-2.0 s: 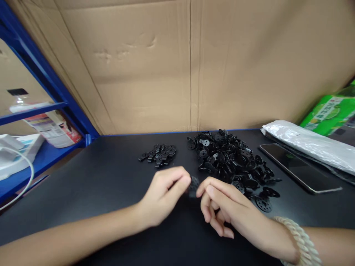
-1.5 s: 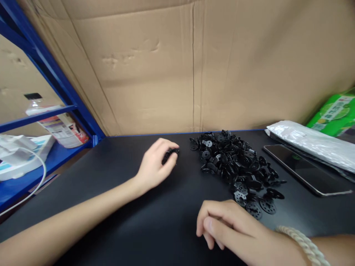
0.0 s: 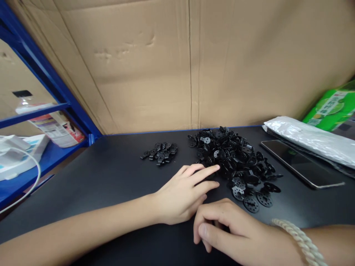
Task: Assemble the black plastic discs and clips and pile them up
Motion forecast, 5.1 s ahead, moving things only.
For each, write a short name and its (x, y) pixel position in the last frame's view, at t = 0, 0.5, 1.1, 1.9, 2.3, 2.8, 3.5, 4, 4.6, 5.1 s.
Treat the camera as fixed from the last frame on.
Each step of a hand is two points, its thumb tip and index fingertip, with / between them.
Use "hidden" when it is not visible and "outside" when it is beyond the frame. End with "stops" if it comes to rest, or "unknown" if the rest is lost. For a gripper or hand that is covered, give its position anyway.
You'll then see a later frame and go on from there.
black plastic disc clip: (208, 175) (205, 176) (200, 185) (202, 193) (200, 188) (165, 151) hidden hidden hidden hidden
black plastic disc clip: hidden hidden (191, 164) (191, 164) (191, 164) (191, 164) (198, 173) (203, 189) (203, 193) (181, 165)
left hand: (203, 196)/(219, 187) (205, 187)/(213, 171) (194, 187)/(196, 186) (200, 186)/(197, 200) (194, 179)/(192, 194) (169, 152)/(173, 148) (193, 188)/(200, 191) (204, 219)/(215, 229) (201, 188)/(198, 200) (181, 159)/(179, 169)
right hand: (199, 228)/(197, 250) (199, 229)/(198, 249) (204, 189)/(205, 188) (204, 185)/(209, 200) (201, 185)/(206, 201) (202, 195)/(205, 217) (206, 182)/(202, 197) (203, 180)/(211, 197) (203, 184)/(209, 202) (203, 185)/(201, 195)

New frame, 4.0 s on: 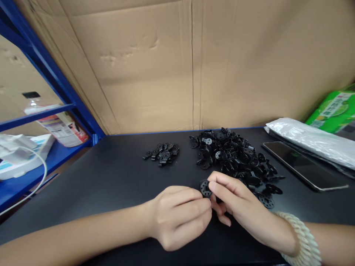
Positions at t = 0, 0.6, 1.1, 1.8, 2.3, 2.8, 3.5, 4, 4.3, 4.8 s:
black plastic disc clip: (206, 189) (205, 193) (184, 165) hidden hidden hidden hidden hidden hidden hidden
black plastic disc clip: hidden hidden (201, 162) (201, 162) (195, 169) (205, 195) (205, 193) (204, 194) (172, 152) hidden
left hand: (207, 218)/(218, 228) (204, 188)/(200, 200) (183, 159)/(182, 169) (198, 184)/(205, 172) (187, 169)/(191, 169) (203, 192)/(209, 194) (206, 187)/(202, 196) (204, 186)/(201, 198) (169, 145)/(170, 152) (178, 158)/(182, 153)
right hand: (206, 181)/(213, 197) (206, 185)/(211, 202) (206, 185)/(203, 195) (202, 201)/(207, 224) (204, 188)/(201, 190) (203, 190)/(210, 202) (204, 184)/(213, 205) (204, 184)/(211, 207) (204, 188)/(201, 205) (202, 197)/(203, 220)

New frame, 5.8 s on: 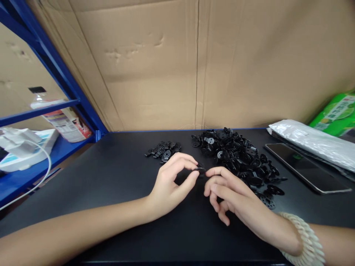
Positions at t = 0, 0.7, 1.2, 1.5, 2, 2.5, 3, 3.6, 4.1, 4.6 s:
black plastic disc clip: (201, 174) (205, 183) (205, 188) (205, 188) (206, 189) (168, 141) hidden hidden hidden hidden
black plastic disc clip: hidden hidden hidden hidden hidden hidden hidden hidden (247, 132) (201, 188)
left hand: (195, 173)/(199, 174) (203, 190)/(204, 179) (206, 182)/(199, 188) (205, 182)/(199, 189) (207, 183)/(202, 190) (166, 138)/(165, 143) (190, 170)/(197, 165) (198, 183)/(204, 182) (198, 182)/(203, 180) (197, 176)/(198, 183)
right hand: (208, 183)/(207, 178) (205, 185)/(204, 192) (206, 181)/(207, 196) (206, 181)/(212, 200) (206, 179)/(212, 200) (208, 182)/(204, 197) (206, 189)/(206, 211) (251, 135)/(246, 135) (251, 130)/(248, 132) (210, 197)/(206, 186)

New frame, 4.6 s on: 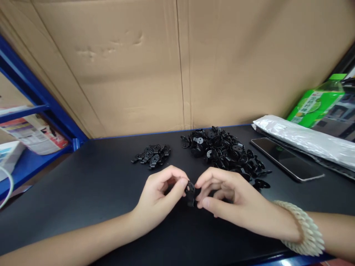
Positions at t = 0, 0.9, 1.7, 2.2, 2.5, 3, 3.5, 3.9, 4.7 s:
black plastic disc clip: (191, 193) (201, 200) (141, 154) hidden hidden hidden hidden hidden hidden
black plastic disc clip: hidden hidden hidden hidden hidden (222, 141) (215, 169) (203, 204) (198, 206)
left hand: (186, 180)/(188, 188) (196, 192)/(191, 207) (151, 148)/(144, 156) (187, 186)/(189, 187) (190, 195)/(194, 196) (192, 198)/(196, 198) (200, 216)/(199, 184) (205, 219)/(199, 199) (197, 194)/(190, 198)
right hand: (200, 202)/(195, 191) (202, 192)/(207, 196) (202, 197)/(200, 204) (216, 187)/(212, 196) (238, 126)/(237, 125) (225, 138)/(225, 140) (214, 160)/(212, 162) (198, 194)/(204, 199) (197, 194)/(208, 209)

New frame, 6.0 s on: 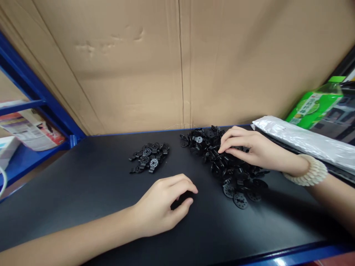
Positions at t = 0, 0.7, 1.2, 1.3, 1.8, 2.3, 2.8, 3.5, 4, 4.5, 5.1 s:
black plastic disc clip: hidden (250, 183) (214, 193) (205, 202) (193, 182) (195, 185) (196, 183) (199, 198) (152, 148) hidden hidden
left hand: (188, 198)/(199, 196) (191, 201)/(200, 199) (199, 183)/(202, 186) (201, 182)/(204, 193) (196, 186)/(187, 191) (200, 200)/(189, 194) (196, 187)/(194, 184) (200, 193)/(194, 193) (154, 143)/(155, 146) (184, 186)/(194, 185) (191, 201)/(202, 205)
right hand: (227, 151)/(220, 155) (248, 192)/(252, 184) (228, 186)/(223, 189) (217, 199)/(209, 208) (205, 189)/(199, 163) (197, 193)/(205, 203) (196, 191)/(206, 202) (197, 187)/(205, 209) (196, 196)/(199, 212) (203, 201)/(211, 219) (242, 156)/(239, 155)

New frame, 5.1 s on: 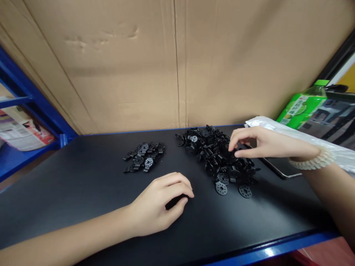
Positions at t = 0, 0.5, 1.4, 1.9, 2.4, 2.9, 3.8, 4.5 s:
black plastic disc clip: hidden (238, 171) (196, 201) (197, 201) (198, 205) (149, 158) hidden hidden
left hand: (185, 199)/(196, 202) (185, 198)/(195, 203) (196, 205)/(187, 205) (196, 195)/(188, 199) (198, 198)/(192, 207) (152, 152)/(148, 156) (183, 200)/(192, 198) (194, 215)/(200, 179)
right hand: (234, 155)/(232, 153) (236, 170)/(239, 173) (200, 185)/(195, 190) (194, 187)/(197, 187) (198, 191)/(199, 197) (201, 190)/(197, 196) (230, 157)/(227, 159) (206, 183)/(212, 188)

